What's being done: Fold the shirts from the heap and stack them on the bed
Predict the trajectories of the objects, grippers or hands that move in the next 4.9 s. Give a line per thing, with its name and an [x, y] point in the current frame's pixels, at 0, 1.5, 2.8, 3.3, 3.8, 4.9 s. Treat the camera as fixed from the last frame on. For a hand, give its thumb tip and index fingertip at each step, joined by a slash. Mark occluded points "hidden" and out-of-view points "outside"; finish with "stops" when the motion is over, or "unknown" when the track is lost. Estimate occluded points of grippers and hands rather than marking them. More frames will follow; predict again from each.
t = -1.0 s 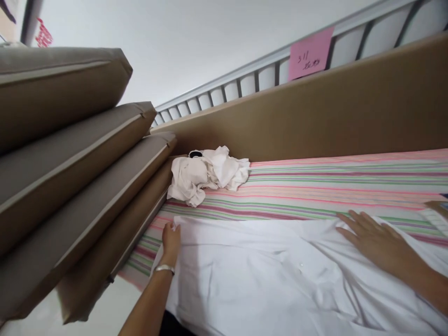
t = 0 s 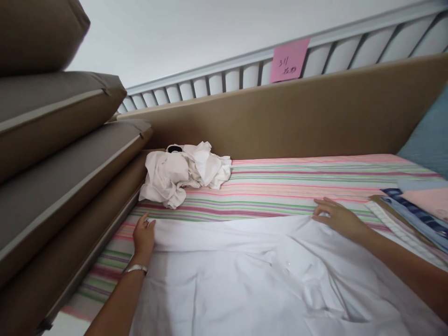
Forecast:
white collared shirt: [259, 275] [238, 275] [227, 262] [227, 256] [256, 289] [231, 272]
right hand: [314, 217]/[315, 218] [317, 220]/[310, 206] [328, 227]/[319, 212] [348, 242]/[329, 229] [329, 228]/[321, 225] [327, 217]/[320, 217]

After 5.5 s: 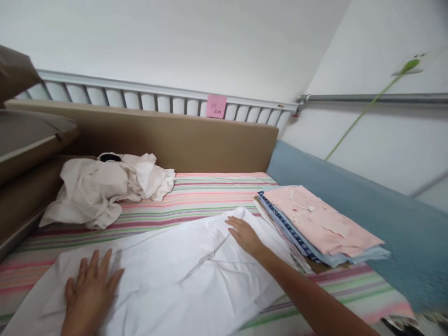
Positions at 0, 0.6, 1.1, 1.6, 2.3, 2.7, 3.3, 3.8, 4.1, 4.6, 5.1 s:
white collared shirt: [165, 278] [165, 283] [176, 273] [176, 278] [172, 281] [172, 287] [171, 289] [174, 288] [177, 285] [176, 285] [184, 285]
right hand: [229, 229]/[224, 222] [241, 222]/[231, 214] [240, 222]/[231, 214] [240, 223]/[231, 214] [240, 223]/[231, 214] [229, 219]/[222, 213] [219, 234]/[213, 236] [219, 235]/[210, 229] [210, 235]/[208, 236] [211, 232]/[209, 233] [213, 244]/[208, 244]

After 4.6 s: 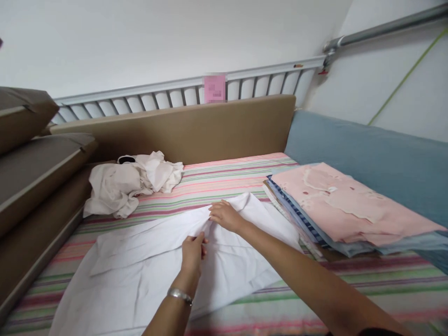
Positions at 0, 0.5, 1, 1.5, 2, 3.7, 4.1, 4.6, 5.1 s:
white collared shirt: [176, 261] [184, 262] [191, 260] [184, 263] [189, 259] [192, 260] [191, 262] [195, 261] [199, 260]
left hand: [205, 230]/[203, 237] [206, 247]/[207, 252] [160, 258]/[168, 253] [155, 257]/[158, 260] [145, 254]/[143, 238] [77, 328]/[81, 325] [67, 321]/[69, 312] unknown
right hand: [210, 218]/[209, 219] [214, 229]/[209, 229] [210, 219]/[207, 219] [183, 234]/[184, 226] [169, 246]/[168, 233] [132, 292]/[139, 264] [132, 294]/[138, 266] unknown

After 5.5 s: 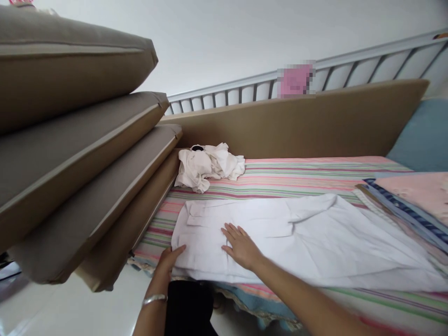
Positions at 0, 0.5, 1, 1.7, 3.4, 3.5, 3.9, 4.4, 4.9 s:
white collared shirt: [279, 241] [284, 236] [306, 237] [301, 243] [286, 236] stops
left hand: [186, 246]/[183, 246] [205, 227]/[206, 224] [270, 246]/[255, 228] [200, 223]/[193, 217] [226, 213]/[224, 202] [230, 216]/[225, 203] [227, 215]/[223, 206] [213, 206]/[216, 207] [210, 205]/[215, 207]

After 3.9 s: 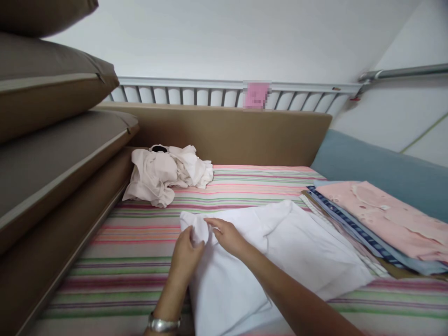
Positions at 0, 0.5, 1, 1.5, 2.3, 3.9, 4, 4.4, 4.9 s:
white collared shirt: [270, 261] [267, 260] [266, 259] [267, 256] [266, 261] [271, 257] [275, 259] [285, 255] [280, 257]
left hand: [199, 238]/[193, 224] [181, 229]/[184, 228] [177, 230]/[183, 229] [205, 241]/[210, 232] [209, 250]/[205, 233] [211, 290]/[206, 274] [220, 295]/[217, 274] [246, 323]/[254, 283] [262, 330]/[264, 281]
right hand: [214, 228]/[203, 217] [222, 224]/[218, 219] [204, 231]/[209, 212] [213, 208]/[211, 205] [235, 227]/[233, 228] [202, 219]/[207, 219] [204, 225]/[207, 219] [226, 225]/[225, 217] [231, 225]/[232, 215]

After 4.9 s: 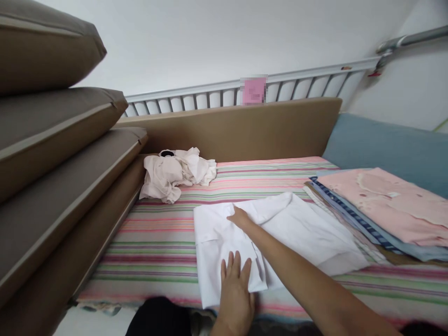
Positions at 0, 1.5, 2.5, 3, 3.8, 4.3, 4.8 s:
white collared shirt: [270, 243] [263, 240] [267, 241] [266, 240] [257, 233] [262, 240] [264, 242]
left hand: [247, 298]/[251, 261] [259, 286]/[263, 289] [234, 261]/[234, 248] [225, 260]/[223, 243] unknown
right hand: [228, 216]/[230, 208] [263, 269]/[260, 271] [257, 248]/[251, 236] [243, 229]/[237, 221] [257, 217]/[254, 206] [359, 242]/[355, 244] [341, 232]/[337, 232]

